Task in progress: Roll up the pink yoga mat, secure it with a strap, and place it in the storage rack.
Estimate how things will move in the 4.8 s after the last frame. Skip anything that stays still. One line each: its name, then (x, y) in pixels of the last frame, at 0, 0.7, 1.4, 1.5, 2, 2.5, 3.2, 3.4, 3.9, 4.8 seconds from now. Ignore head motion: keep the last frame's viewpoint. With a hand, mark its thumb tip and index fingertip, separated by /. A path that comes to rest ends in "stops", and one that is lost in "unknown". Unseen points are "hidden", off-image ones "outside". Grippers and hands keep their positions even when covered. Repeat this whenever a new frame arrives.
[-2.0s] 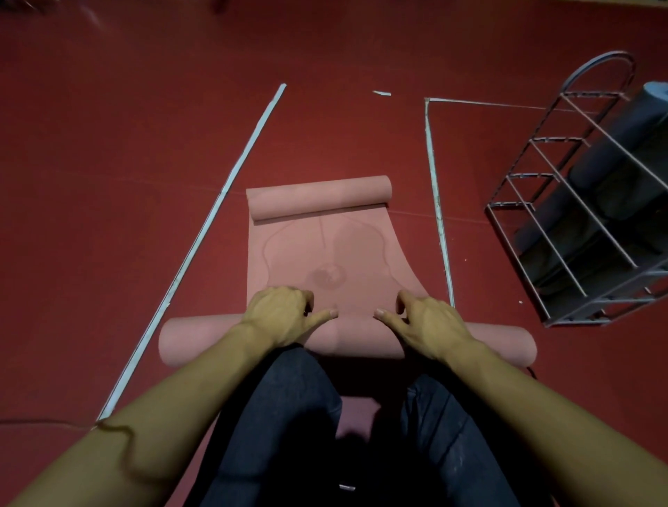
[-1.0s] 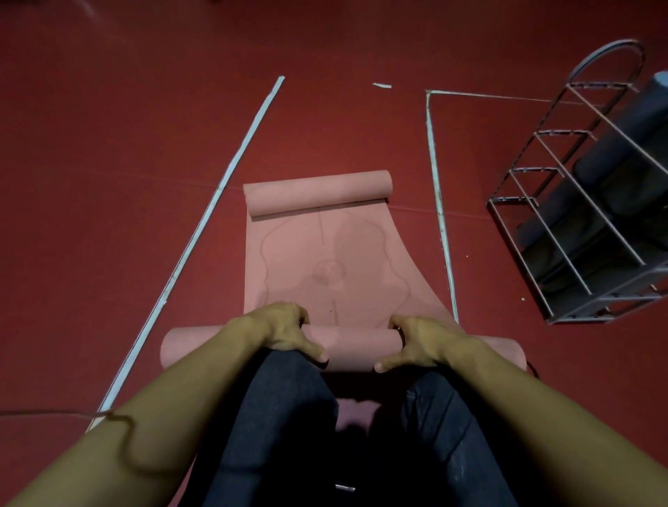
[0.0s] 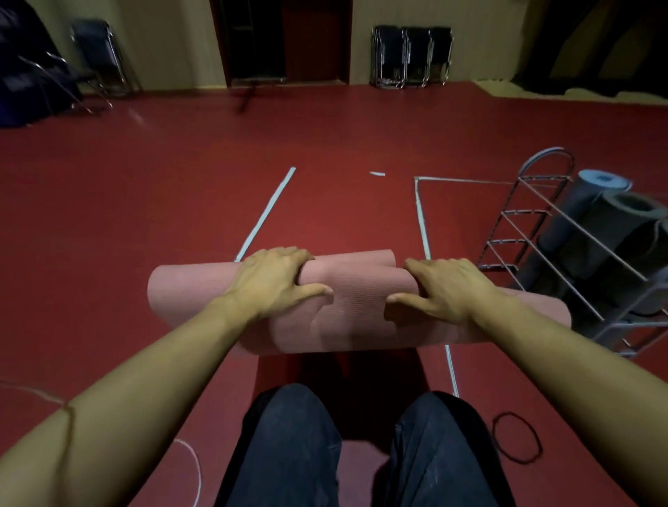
pink yoga mat: (355, 301) (360, 331) (356, 499) (353, 503) (353, 504) (350, 479) (347, 456) (349, 454) (349, 441) (353, 419)
left hand: (333, 288)/(311, 266) (318, 315)/(288, 271) outside/(287, 504) outside outside/(324, 490) outside/(330, 454) (317, 479)/(321, 438) (320, 468)/(324, 432) (321, 474)/(324, 412) (319, 448)/(321, 397)
right hand: (389, 301)/(414, 279) (415, 312)/(449, 277) outside outside outside/(415, 499) outside/(406, 463) (381, 484)/(410, 449) (381, 482)/(413, 452) (386, 479)/(394, 421) (377, 453)/(394, 408)

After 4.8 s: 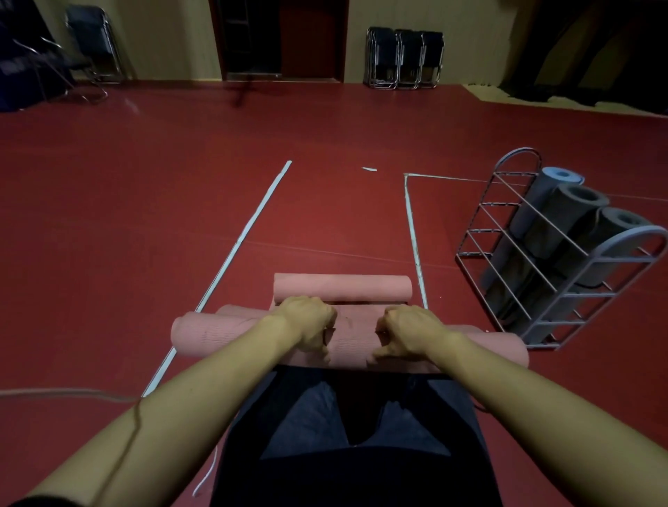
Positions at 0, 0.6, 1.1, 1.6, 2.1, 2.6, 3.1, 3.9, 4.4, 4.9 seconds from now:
pink yoga mat: (351, 338) (350, 331) (350, 323) (350, 317) (350, 312) (352, 306) (350, 302) (348, 304) (347, 309) (347, 311)
left hand: (326, 355)/(326, 324) (330, 348)/(324, 326) (340, 343)/(325, 315) (329, 330)/(324, 302) (337, 329)/(325, 299) (341, 298)/(322, 294) (345, 300)/(322, 293) (344, 295)/(323, 298) (342, 298)/(321, 306) (339, 295)/(318, 306)
right hand: (368, 357)/(382, 333) (368, 349)/(381, 325) (370, 324)/(383, 314) (360, 329)/(380, 309) (361, 311)/(383, 296) (362, 297)/(384, 300) (361, 291)/(379, 292) (357, 290)/(377, 296) (354, 299)/(371, 305) (355, 298)/(374, 308)

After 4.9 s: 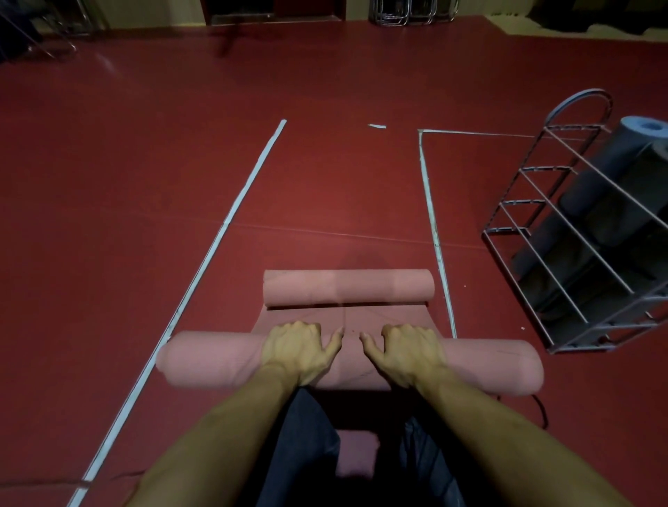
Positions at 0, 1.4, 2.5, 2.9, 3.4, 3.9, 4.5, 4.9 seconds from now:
pink yoga mat: (351, 351) (382, 325) outside (369, 496) (363, 480) (367, 456) (364, 435) (366, 417)
left hand: (339, 331)/(311, 340) (372, 223)/(300, 228) (343, 464)/(312, 478) (359, 487)/(320, 486) (344, 451)/(319, 460) (354, 428)/(338, 402) (341, 410)/(325, 409) (345, 398)/(329, 385)
right hand: (363, 334)/(389, 343) (420, 235)/(467, 235) (388, 454)/(431, 482) (383, 431)/(421, 441) (372, 506)/(403, 432) (384, 431)/(412, 419) (388, 413)/(416, 404) (389, 391)/(416, 397)

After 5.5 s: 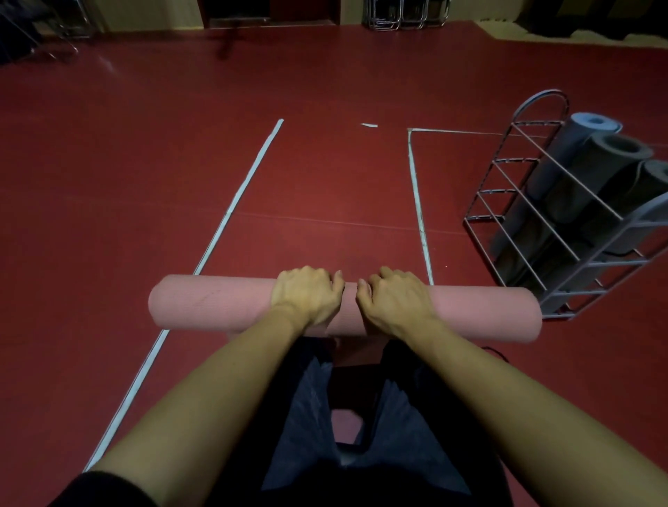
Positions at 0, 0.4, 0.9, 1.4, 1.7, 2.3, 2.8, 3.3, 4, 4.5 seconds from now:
pink yoga mat: (349, 309) (347, 304) (347, 300) (344, 298) (345, 298) (344, 297) (350, 264) (365, 250) (348, 405) (347, 417)
left hand: (339, 270)/(321, 285) (325, 268)/(317, 285) (336, 275)/(320, 288) (337, 260)/(326, 273) (341, 268)/(325, 278) (340, 261)/(321, 277) (346, 212)/(323, 226) (363, 180)/(328, 198) (339, 363)/(318, 359) (342, 370)/(317, 375)
right hand: (361, 281)/(379, 294) (362, 267)/(374, 280) (357, 258)/(369, 270) (353, 268)/(368, 278) (351, 263)/(369, 280) (351, 259)/(368, 276) (359, 208)/(378, 226) (380, 178)/(405, 203) (360, 364)/(375, 358) (353, 365)/(369, 366)

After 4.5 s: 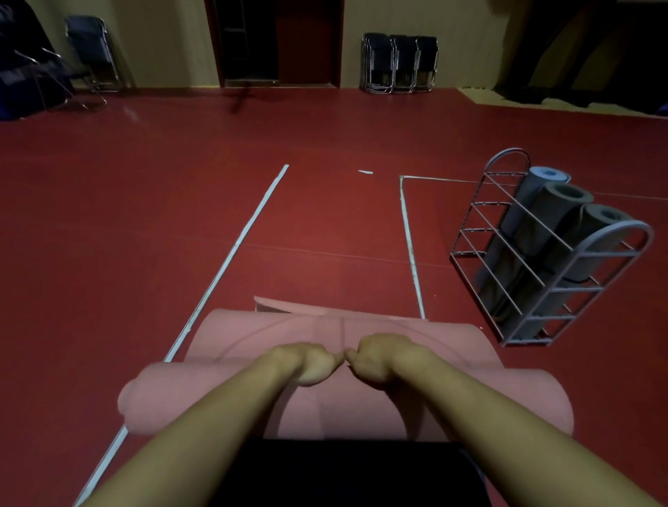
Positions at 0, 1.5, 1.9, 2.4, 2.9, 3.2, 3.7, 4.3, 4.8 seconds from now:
pink yoga mat: (345, 389) (346, 358) (350, 357) (349, 346) (349, 342) (349, 332) (349, 325) (348, 312) (346, 304)
left hand: (342, 349)/(321, 359) (342, 310)/(331, 326) (340, 339)/(338, 339) (341, 312)/(336, 315) (341, 331)/(331, 332) (344, 306)/(335, 312) (343, 320)/(333, 312) (344, 284)/(333, 291) (345, 303)/(341, 277)
right hand: (351, 345)/(363, 351) (352, 322)/(369, 344) (354, 316)/(370, 336) (358, 321)/(371, 333) (359, 313)/(367, 324) (359, 314)/(369, 321) (361, 296)/(368, 307) (348, 305)/(364, 291) (345, 301)/(358, 287)

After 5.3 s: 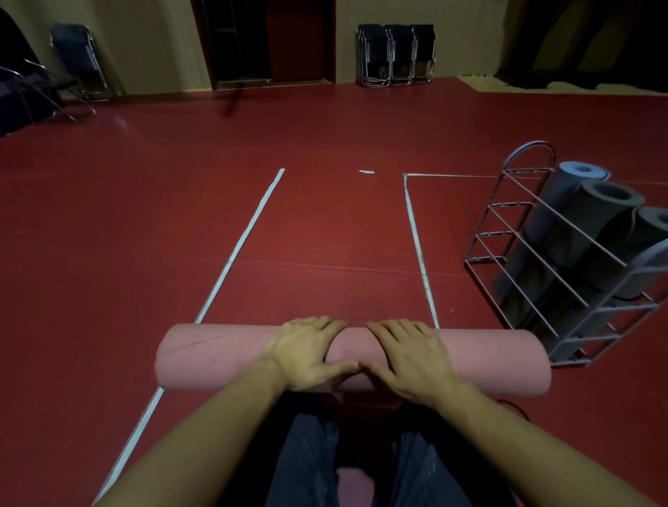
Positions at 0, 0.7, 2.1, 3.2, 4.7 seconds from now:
pink yoga mat: (353, 359) (351, 352) (351, 349) (367, 405) (364, 438)
left hand: (358, 362)/(346, 321) (348, 369)/(332, 318) (335, 379)/(330, 318) (339, 461)/(344, 358) (350, 493)/(356, 400)
right hand: (359, 359)/(371, 326) (357, 357)/(368, 328) (381, 382)/(369, 317) (413, 470)/(389, 363) (400, 462)/(392, 410)

